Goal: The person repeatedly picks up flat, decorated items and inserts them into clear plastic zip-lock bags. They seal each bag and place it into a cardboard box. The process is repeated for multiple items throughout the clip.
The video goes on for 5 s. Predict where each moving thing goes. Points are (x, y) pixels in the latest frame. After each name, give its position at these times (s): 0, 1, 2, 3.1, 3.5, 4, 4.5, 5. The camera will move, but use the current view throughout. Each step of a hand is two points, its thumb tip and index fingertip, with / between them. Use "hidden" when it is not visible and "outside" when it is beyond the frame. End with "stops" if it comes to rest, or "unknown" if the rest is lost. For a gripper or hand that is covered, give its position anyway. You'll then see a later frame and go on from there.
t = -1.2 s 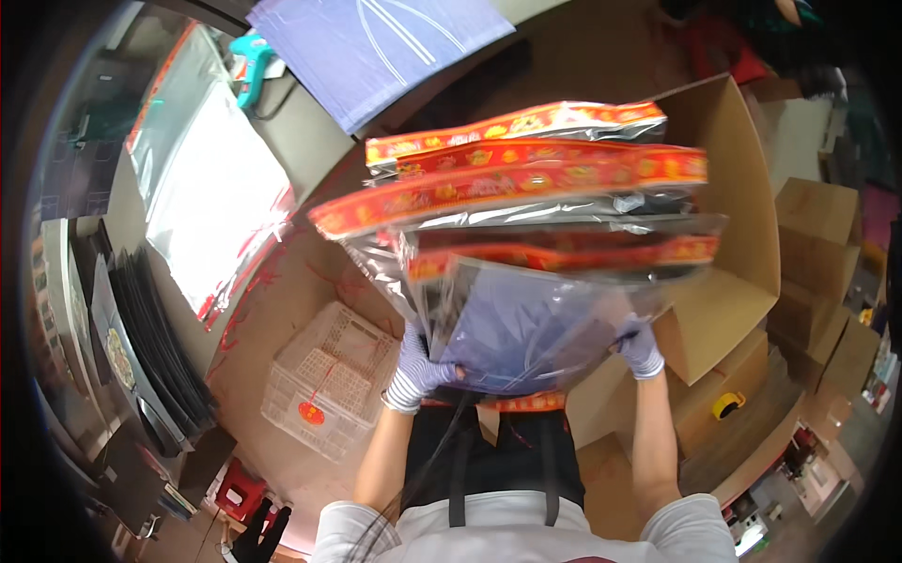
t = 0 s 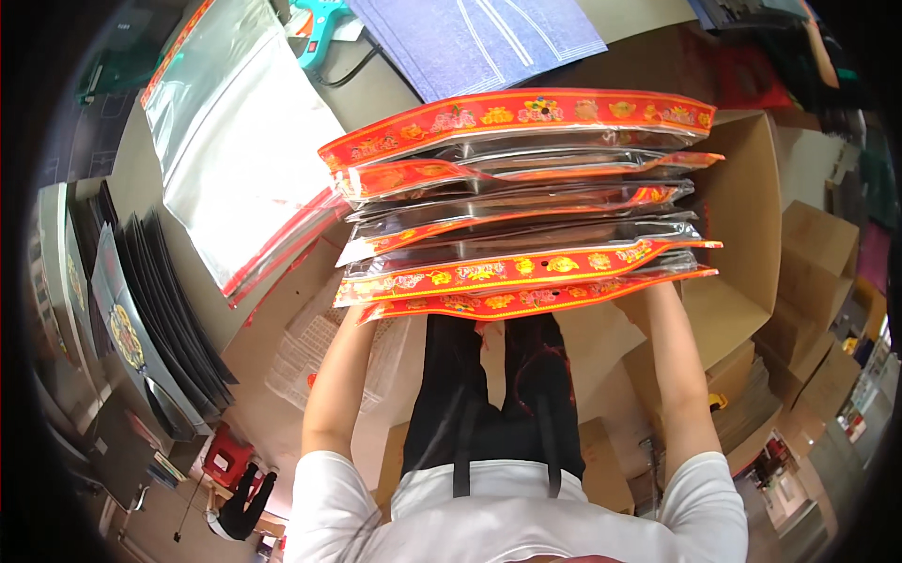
bundle of bagged purple items with red headers: (521, 208) (789, 235) (650, 181) (699, 205) stops
dark gray paper shirt with gold emblem: (128, 338) (128, 338) hidden (119, 346) (198, 330) (361, 56) (466, 33) (574, 326)
clear plastic bag with red header: (242, 148) (242, 148) (242, 148) (242, 148) (242, 148) (242, 148) (245, 123) (241, 126)
left hand: (404, 259)/(402, 227) (811, 215)/(806, 166) (696, 288)/(693, 276) (155, 387)/(150, 377) (172, 424)/(156, 424) (410, 290)/(420, 248) (288, 216)/(288, 207) (284, 215)/(286, 207)
right hand: (607, 233)/(610, 208) (753, 300)/(746, 279) (678, 218)/(655, 220) (569, 178)/(552, 182) (336, 339)/(336, 265) (471, 161)/(478, 135) (566, 206)/(593, 178) (569, 439)/(609, 423)

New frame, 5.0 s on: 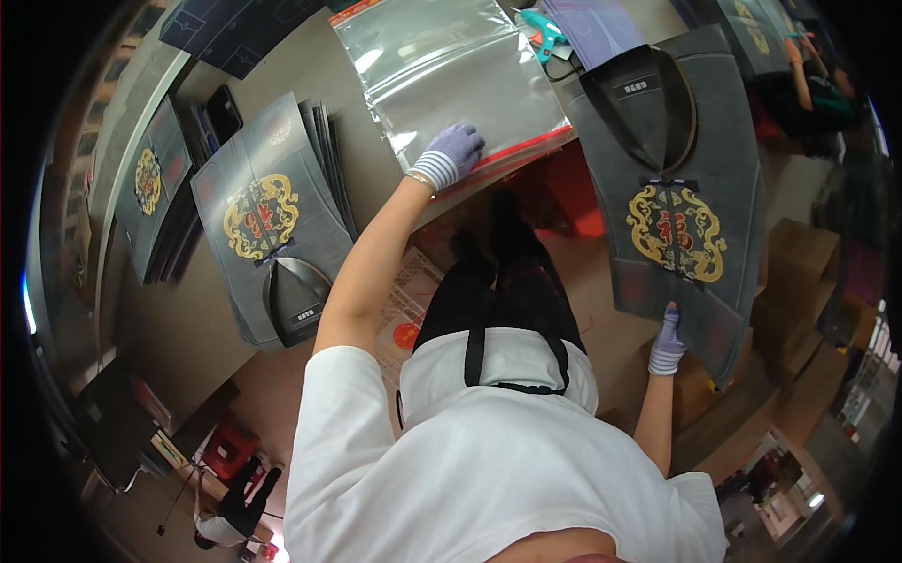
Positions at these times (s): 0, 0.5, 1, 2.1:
dark gray paper shirt with gold emblem: (674, 222) (656, 242) (596, 241) (579, 221)
clear plastic bag with red header: (451, 80) (446, 72) (429, 70) (441, 63)
left hand: (478, 152)/(479, 147) (476, 136)/(470, 133) (462, 123)/(460, 122) (436, 152)/(426, 134)
right hand: (672, 303)/(689, 293) (657, 322)/(676, 311) (615, 316)/(619, 307) (625, 287)/(628, 268)

